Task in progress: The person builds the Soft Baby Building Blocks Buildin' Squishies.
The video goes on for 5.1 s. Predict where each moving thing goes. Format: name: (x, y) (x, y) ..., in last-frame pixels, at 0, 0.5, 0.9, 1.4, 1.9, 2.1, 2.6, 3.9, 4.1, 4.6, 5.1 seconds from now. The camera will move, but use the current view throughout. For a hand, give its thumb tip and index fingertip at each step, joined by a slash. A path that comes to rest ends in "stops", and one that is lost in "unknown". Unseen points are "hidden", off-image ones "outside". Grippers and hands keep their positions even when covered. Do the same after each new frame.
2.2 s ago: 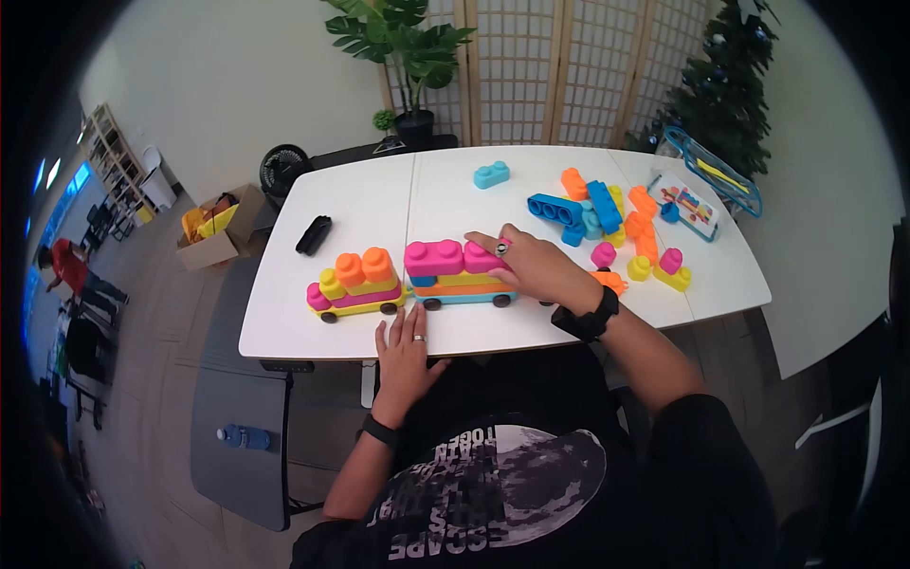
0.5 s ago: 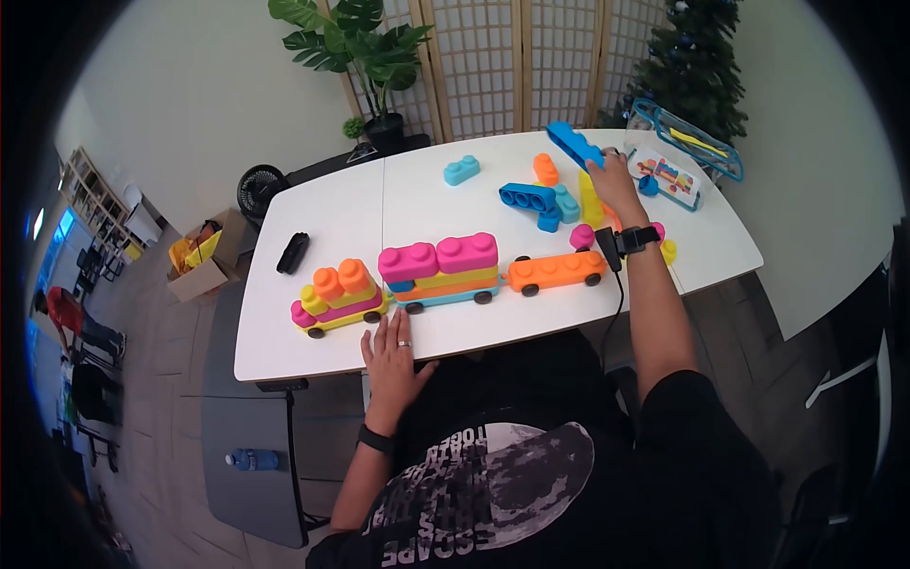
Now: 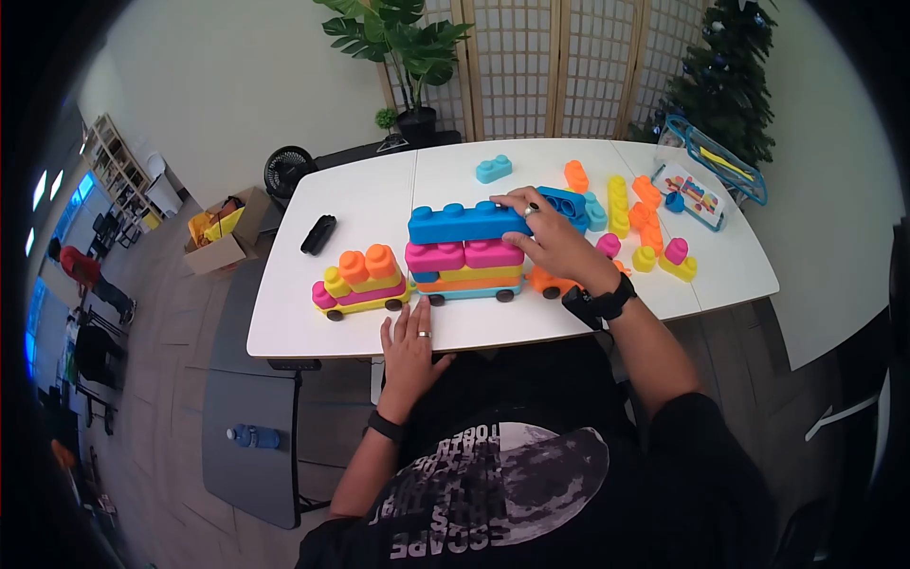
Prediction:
long blue four-stud block: (466, 223) (456, 236) (459, 240) (464, 242) (478, 231) stops
orange single-stud block: (638, 218) (638, 218) (638, 218) (638, 218) hidden hidden hidden (566, 167) (485, 197) (417, 209) (413, 230)
right hand: (504, 237)/(493, 202) (499, 253)/(479, 215) (502, 260)/(481, 224) (503, 265)/(481, 223) (565, 204)/(550, 179) (568, 205)/(559, 188) (576, 201)/(566, 186) (553, 187)/(550, 156) (476, 214)/(480, 179) (413, 225)/(407, 191) (413, 246)/(399, 215)

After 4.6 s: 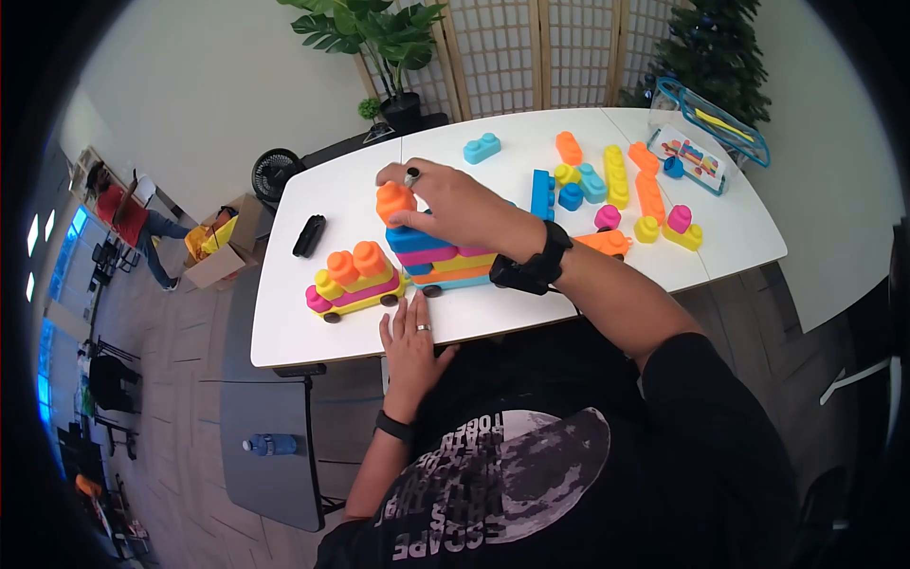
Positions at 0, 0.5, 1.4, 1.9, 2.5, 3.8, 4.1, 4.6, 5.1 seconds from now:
orange single-stud block: (395, 203) (396, 225) (394, 219) (384, 202) stops
orange wheeled train base: (601, 245) (601, 245) (601, 245) (601, 245) (565, 257) (553, 268) (551, 269) (546, 264) (550, 273)
left hand: (452, 347)/(420, 295) (451, 348)/(418, 295) (450, 347)/(420, 295) (450, 348)/(418, 296) (459, 311)/(430, 319) (431, 282)/(419, 296) (432, 285)/(421, 295) stops
right hand: (394, 220)/(385, 185) (399, 241)/(381, 211) (402, 243)/(412, 200) (525, 208)/(529, 177) (593, 268)/(580, 246) (594, 277)/(562, 256) (579, 275)/(552, 247) (551, 284)/(552, 244) (528, 214)/(540, 198)

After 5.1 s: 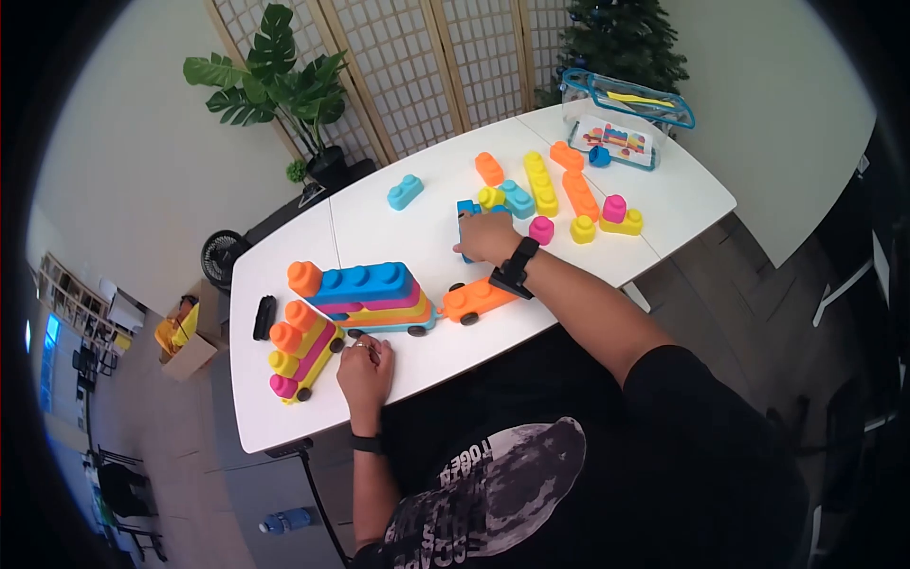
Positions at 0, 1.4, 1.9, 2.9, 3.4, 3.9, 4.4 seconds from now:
blue three-stud block: (468, 222) (472, 289) stops
yellow single-stud block: (489, 198) (489, 198) (489, 198) (531, 260) (527, 266) (522, 264) hidden
right hand: (459, 248)/(468, 228) (513, 292)/(484, 267) (473, 280)/(473, 242) (540, 260)/(528, 244) (533, 267)/(526, 254) (525, 271)/(514, 256) (498, 295)/(492, 266)

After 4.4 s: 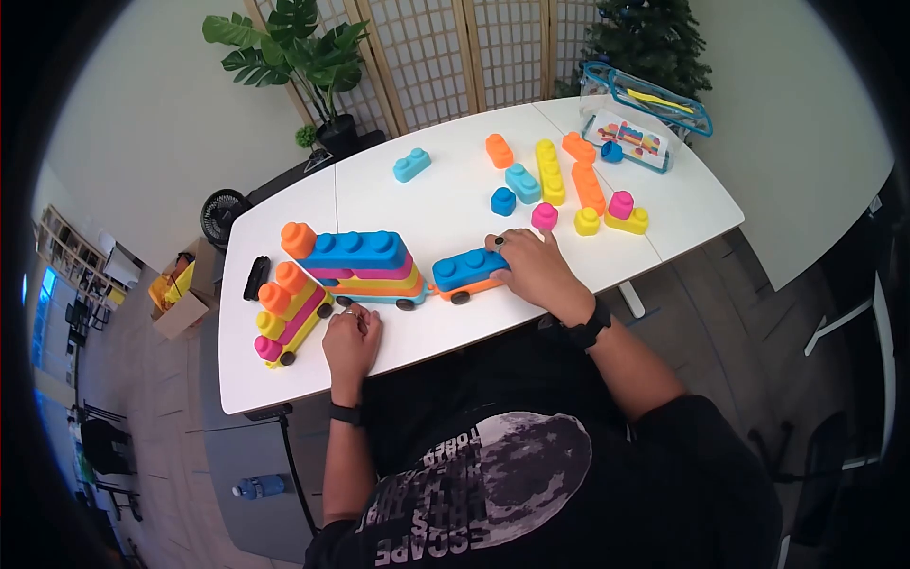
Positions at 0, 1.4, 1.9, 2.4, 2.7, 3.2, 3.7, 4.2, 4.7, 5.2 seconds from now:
orange two-stud block: (499, 151) (451, 254) (450, 268) (457, 262) stops
orange two-stud block: (579, 147) (579, 147) (579, 147) (579, 147) (572, 145) (534, 128) (512, 240) (504, 247) (503, 250) (514, 246)
right hand: (493, 277)/(490, 246) (471, 262)/(424, 241) (466, 279)/(427, 257) (460, 210)/(452, 177) (562, 140)/(565, 127) (552, 142)/(531, 113) (536, 246)/(493, 221) (526, 262)/(489, 228) (528, 266)/(491, 232) (617, 196)/(611, 175)

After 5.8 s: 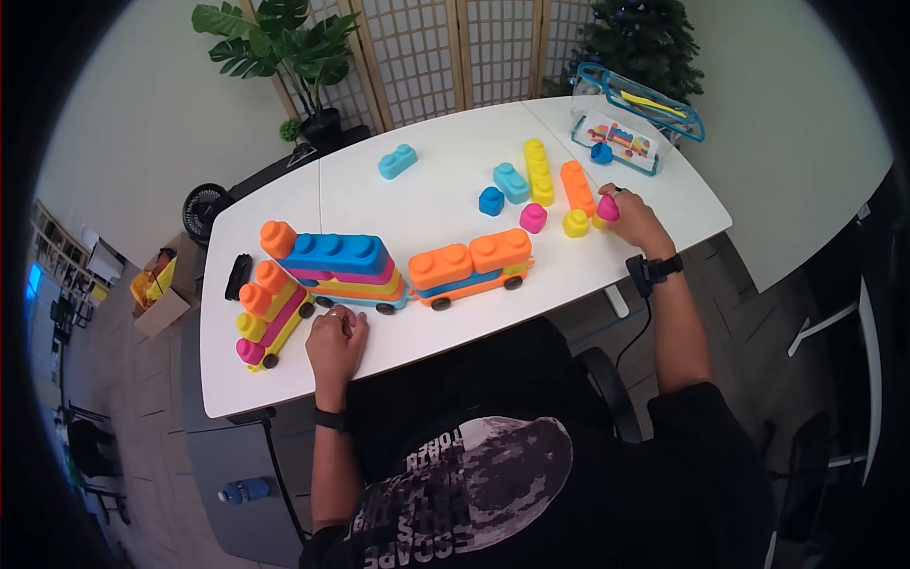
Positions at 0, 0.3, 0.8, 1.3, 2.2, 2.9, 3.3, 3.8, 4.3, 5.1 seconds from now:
left hand: (361, 317)/(351, 328) (361, 316)/(351, 327) (362, 316)/(351, 327) (362, 316)/(352, 327) (362, 310)/(353, 322) (364, 316)/(356, 308) (358, 326)/(350, 321) stops
right hand: (607, 229)/(602, 192) (570, 239)/(562, 209) (548, 263)/(546, 239) (536, 264)/(531, 240) (530, 277)/(524, 234) (525, 272)/(518, 233) (524, 282)/(519, 247) (521, 282)/(520, 256) (532, 257)/(528, 250) (532, 262)/(532, 253)

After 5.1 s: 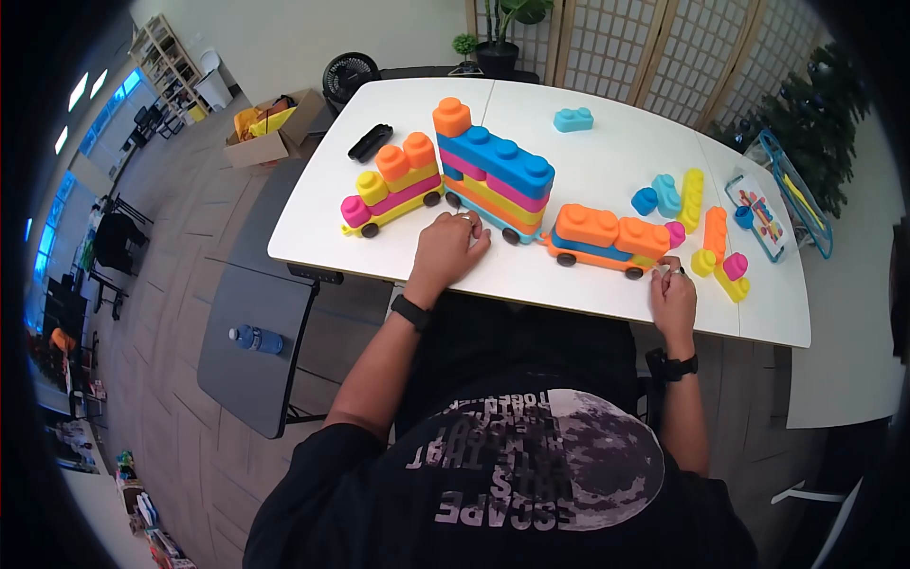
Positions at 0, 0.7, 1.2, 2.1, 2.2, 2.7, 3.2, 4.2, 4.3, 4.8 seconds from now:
long blue four-stud block: (495, 155) (495, 155) (495, 155) (526, 173) (527, 171) (536, 169) stops
orange single-stud block: (452, 117) (452, 117) (452, 117) (477, 124) (482, 124) (492, 125) stops
light blue train car with stacked blocks: (491, 206) (491, 206) (491, 206) (515, 216) (516, 215) (532, 217) stops
yellow train car with pink block: (394, 206) (394, 206) (392, 201) (412, 200) (416, 198) (421, 207) (405, 209) (401, 208) (397, 208) (407, 203)
orange block with tall studs: (405, 156) (405, 156) (417, 149) (423, 145) (418, 138) (430, 143) (373, 122) (374, 176) stops
yellow three-stud block: (397, 182) (397, 182) (397, 182) (397, 182) (397, 182) (397, 182) (397, 182) (396, 158) (389, 158) (615, 95)
left hand: (487, 235)/(472, 236) (488, 232)/(473, 239) (426, 162)/(411, 132) (442, 154)/(428, 123) (439, 147)/(417, 117) (452, 155)/(426, 130) (400, 125)/(367, 109) (389, 189)/(362, 165) (390, 190)/(362, 165) (384, 191)/(355, 169)
right hand: (656, 273)/(660, 266) (657, 272)/(658, 272) (660, 276)/(673, 258) (548, 221)/(577, 183) (551, 220)/(578, 181) (455, 269)/(444, 214) (442, 216)/(424, 178) (404, 169)/(397, 147) (398, 173)/(392, 152) (599, 100)/(601, 70)

